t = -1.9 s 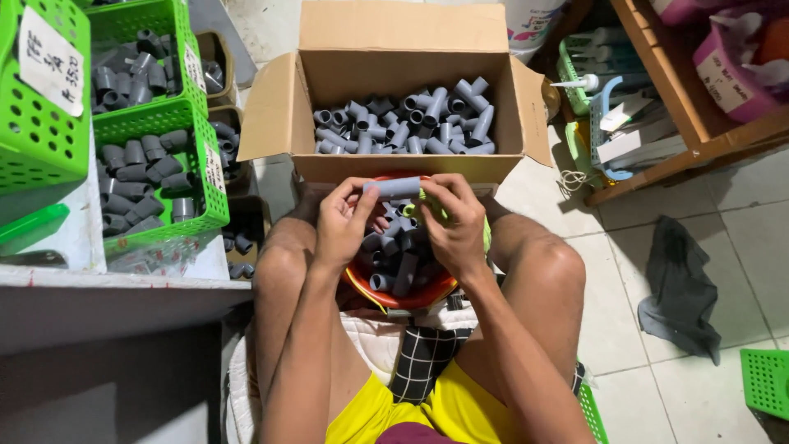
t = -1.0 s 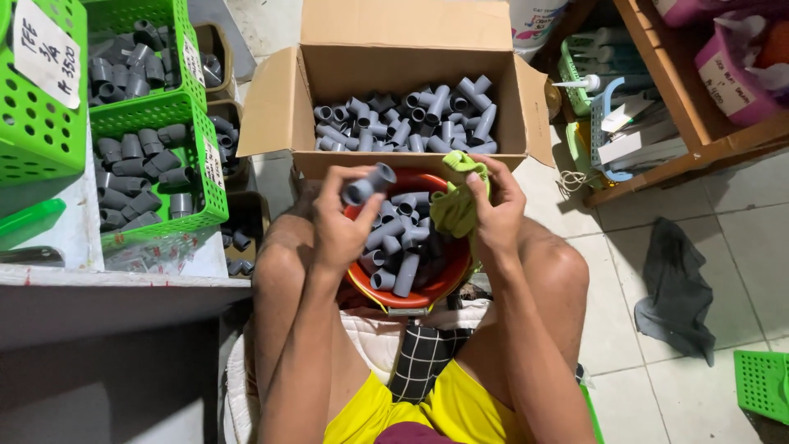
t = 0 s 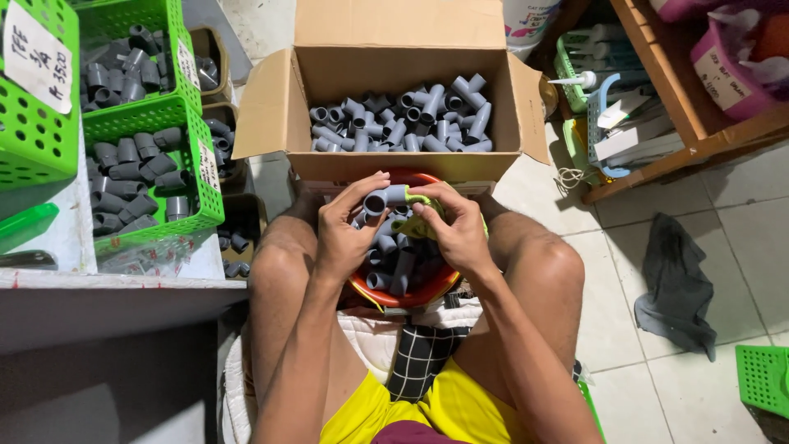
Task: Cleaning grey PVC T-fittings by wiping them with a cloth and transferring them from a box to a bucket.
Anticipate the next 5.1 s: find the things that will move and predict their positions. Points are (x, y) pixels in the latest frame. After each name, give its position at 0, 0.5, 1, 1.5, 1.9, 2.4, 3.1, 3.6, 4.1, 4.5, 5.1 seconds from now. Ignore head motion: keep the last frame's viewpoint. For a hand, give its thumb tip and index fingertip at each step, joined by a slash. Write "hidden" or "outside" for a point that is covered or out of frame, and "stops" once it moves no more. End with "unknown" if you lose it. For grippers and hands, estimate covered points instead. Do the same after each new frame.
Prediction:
lime green cloth: (428, 217) (431, 214) (424, 219) (435, 214) (435, 213) (426, 226) (423, 205) (435, 201) (429, 206) (419, 208) (426, 212)
left hand: (392, 206)/(391, 181) (398, 211)/(395, 183) (393, 208)/(393, 185) (387, 205)/(395, 181) (358, 187)/(376, 191) (387, 216)/(390, 192) (393, 205)/(374, 172) (391, 206)/(368, 175) (405, 218)/(392, 183) (394, 212)/(386, 180) (400, 205)/(402, 227)
right hand: (412, 207)/(406, 192) (419, 201)/(411, 192) (412, 198)/(409, 192) (401, 208)/(408, 193) (409, 200)/(411, 186) (418, 217)/(414, 201) (424, 193)/(423, 171) (451, 178)/(451, 172) (416, 191)/(427, 197) (407, 199)/(412, 179) (426, 196)/(426, 212)

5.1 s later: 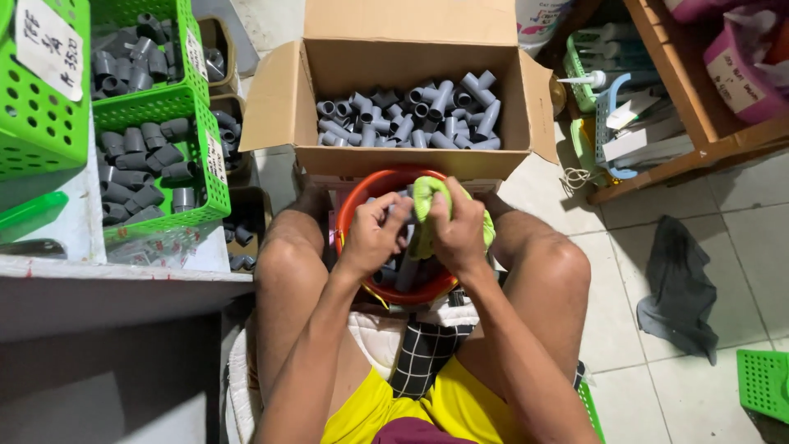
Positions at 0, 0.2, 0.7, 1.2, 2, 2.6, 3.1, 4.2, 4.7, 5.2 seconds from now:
lime green cloth: (436, 210) (442, 211) (444, 209) (443, 219) (443, 191) (432, 182) (442, 207) (438, 215) (462, 208) (470, 207)
grey PVC T-fitting: (404, 206) (409, 202) (419, 203) (424, 199) (405, 177) (408, 188) (415, 211) (417, 208) (413, 211) (383, 178)
left hand: (409, 201)/(410, 224) (412, 215)/(410, 205) (415, 219)/(413, 192) (417, 220)/(412, 200) (395, 193)/(382, 183) (413, 215)/(413, 181) (398, 200)/(398, 188) (413, 222)/(420, 195) (414, 231)/(406, 198) (384, 197)/(376, 177)
right hand: (436, 193)/(435, 210) (432, 196)/(428, 206) (447, 187)/(447, 207) (449, 181)/(443, 203) (463, 177)/(439, 170) (442, 184)/(430, 167) (435, 193)/(435, 195) (449, 182)/(438, 194) (430, 188)/(415, 182) (499, 165)/(488, 185)

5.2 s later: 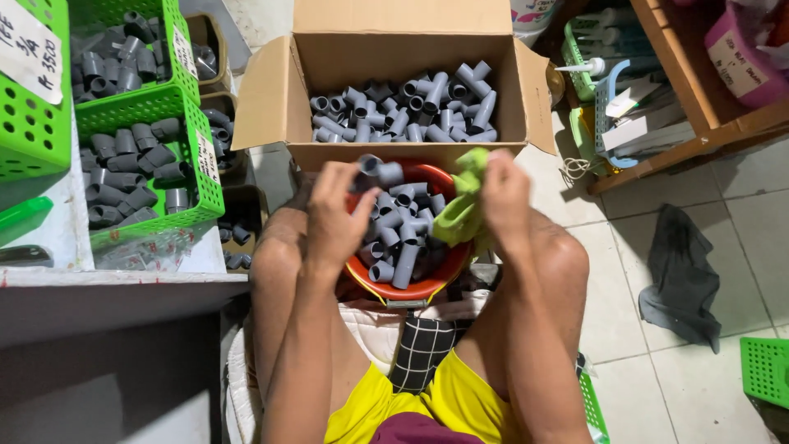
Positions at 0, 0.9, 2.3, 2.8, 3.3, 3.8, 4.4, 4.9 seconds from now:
lime green cloth: (464, 201) (506, 190) (416, 192) (429, 199) (426, 200) (446, 200) (449, 196) (418, 186)
grey PVC T-fitting: (375, 174) (358, 129) hidden hidden hidden hidden hidden hidden
grey PVC T-fitting: hidden hidden (386, 204) (396, 221) (406, 206) (391, 202) (404, 179) (396, 178)
left hand: (376, 193)/(367, 172) (361, 150)/(374, 127) (397, 205)/(398, 196) (387, 195)/(395, 209) (421, 209)/(410, 215) (404, 205)/(397, 214) (390, 188)/(394, 195) (385, 185)/(391, 193)
right hand: (491, 158)/(481, 178) (544, 145)/(531, 153) (407, 194)/(408, 165) (402, 208)/(410, 206) (429, 181)/(431, 195) (410, 191)/(409, 199) (431, 178)/(422, 167) (430, 182)/(421, 183)

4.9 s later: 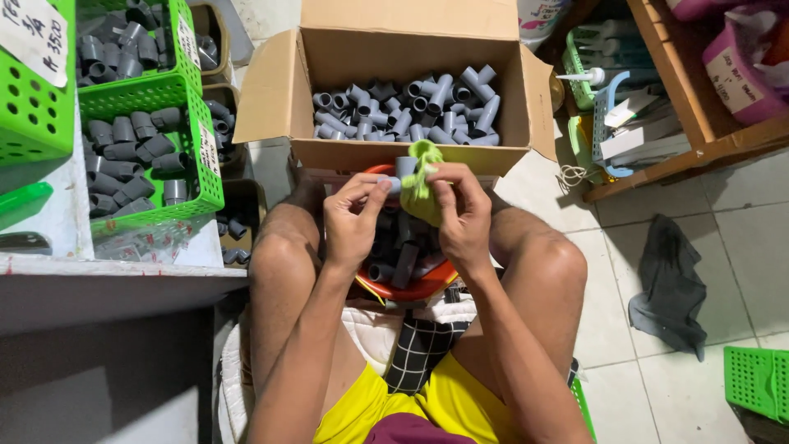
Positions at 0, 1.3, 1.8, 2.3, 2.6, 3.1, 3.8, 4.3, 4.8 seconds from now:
lime green cloth: (423, 185) (423, 200) (453, 177) (430, 180) (419, 188) (425, 197) (433, 208) (443, 180) (432, 193)
grey PVC T-fitting: (401, 176) (401, 207) (411, 193) (389, 174) (398, 200) (402, 217) (406, 212) (369, 160) (387, 167)
left hand: (389, 183)/(394, 191) (404, 211)/(393, 201) (408, 203)/(396, 170) (405, 193)/(376, 152) (411, 215)/(405, 185) (392, 197)/(396, 206) (417, 218)/(414, 201) (366, 174)/(355, 156) (385, 183)/(383, 159)
right hand: (435, 181)/(425, 181) (431, 200)/(433, 201) (487, 168)/(468, 174) (446, 184)/(439, 166) (426, 187)/(412, 174) (430, 199)/(422, 190) (434, 181)/(435, 206) (473, 161)/(463, 142) (418, 187)/(421, 174)

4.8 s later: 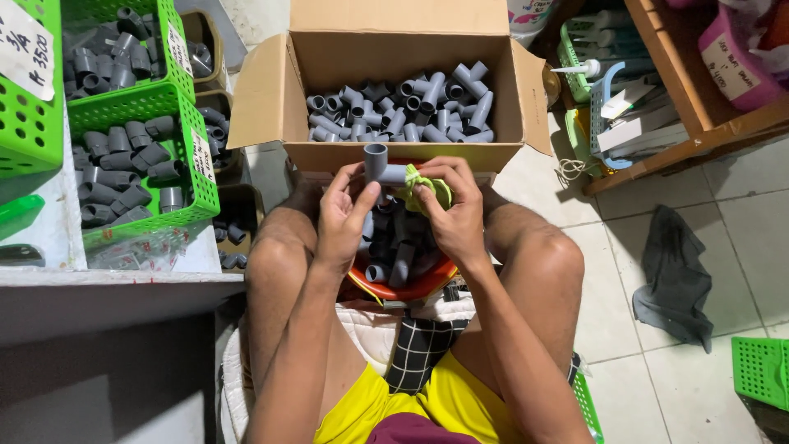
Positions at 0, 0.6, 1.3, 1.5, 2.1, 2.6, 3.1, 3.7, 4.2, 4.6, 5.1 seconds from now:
lime green cloth: (427, 192) (417, 201) (418, 201) (419, 199) (419, 205) (438, 194) (435, 199) (424, 200) (434, 202) (421, 209) (440, 181)
grey PVC T-fitting: (381, 168) (380, 172) (387, 179) (389, 178) (389, 182) (379, 175) (387, 175) (389, 182) (382, 185) stops
left hand: (380, 183)/(377, 160) (377, 189)/(374, 167) (381, 191)/(380, 172) (385, 192)/(384, 173) (386, 190)/(387, 172) (376, 188)/(374, 174) (385, 190)/(383, 164) (385, 201)/(386, 174) (377, 188)/(378, 153) (395, 200)/(383, 177) (387, 197)/(379, 169)
right hand: (413, 186)/(415, 174) (405, 194)/(400, 177) (412, 191)/(423, 174) (413, 187)/(417, 178) (410, 196)/(419, 177) (399, 196)/(406, 161) (411, 191)/(409, 179) (410, 200)/(404, 184) (405, 202)/(402, 186) (413, 196)/(406, 186) (446, 172)/(458, 154)

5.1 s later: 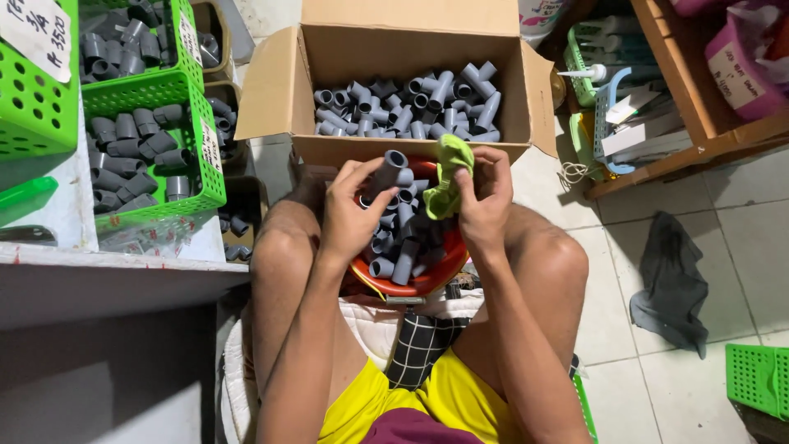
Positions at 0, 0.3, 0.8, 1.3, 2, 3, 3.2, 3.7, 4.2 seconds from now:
lime green cloth: (449, 176) (430, 194) (440, 198) (432, 203) (439, 195) (439, 201) (445, 201) (425, 190) (441, 194)
grey PVC T-fitting: (390, 174) (391, 181) (393, 191) (389, 192) (390, 198) (397, 194) (400, 194) (348, 156) (366, 166)
left hand: (395, 192)/(388, 163) (391, 199)/(400, 160) (396, 210)/(407, 176) (400, 203)/(405, 180) (400, 207)/(405, 190) (396, 210)/(409, 185) (407, 208)/(405, 185) (339, 154)/(353, 161) (357, 168)/(370, 150)
right hand: (456, 168)/(469, 150) (431, 187)/(421, 168) (426, 197)/(416, 181) (419, 191)/(415, 177) (420, 191)/(417, 186) (428, 198)/(423, 195) (429, 198)/(424, 189) (423, 188)/(416, 165) (398, 200)/(393, 187)

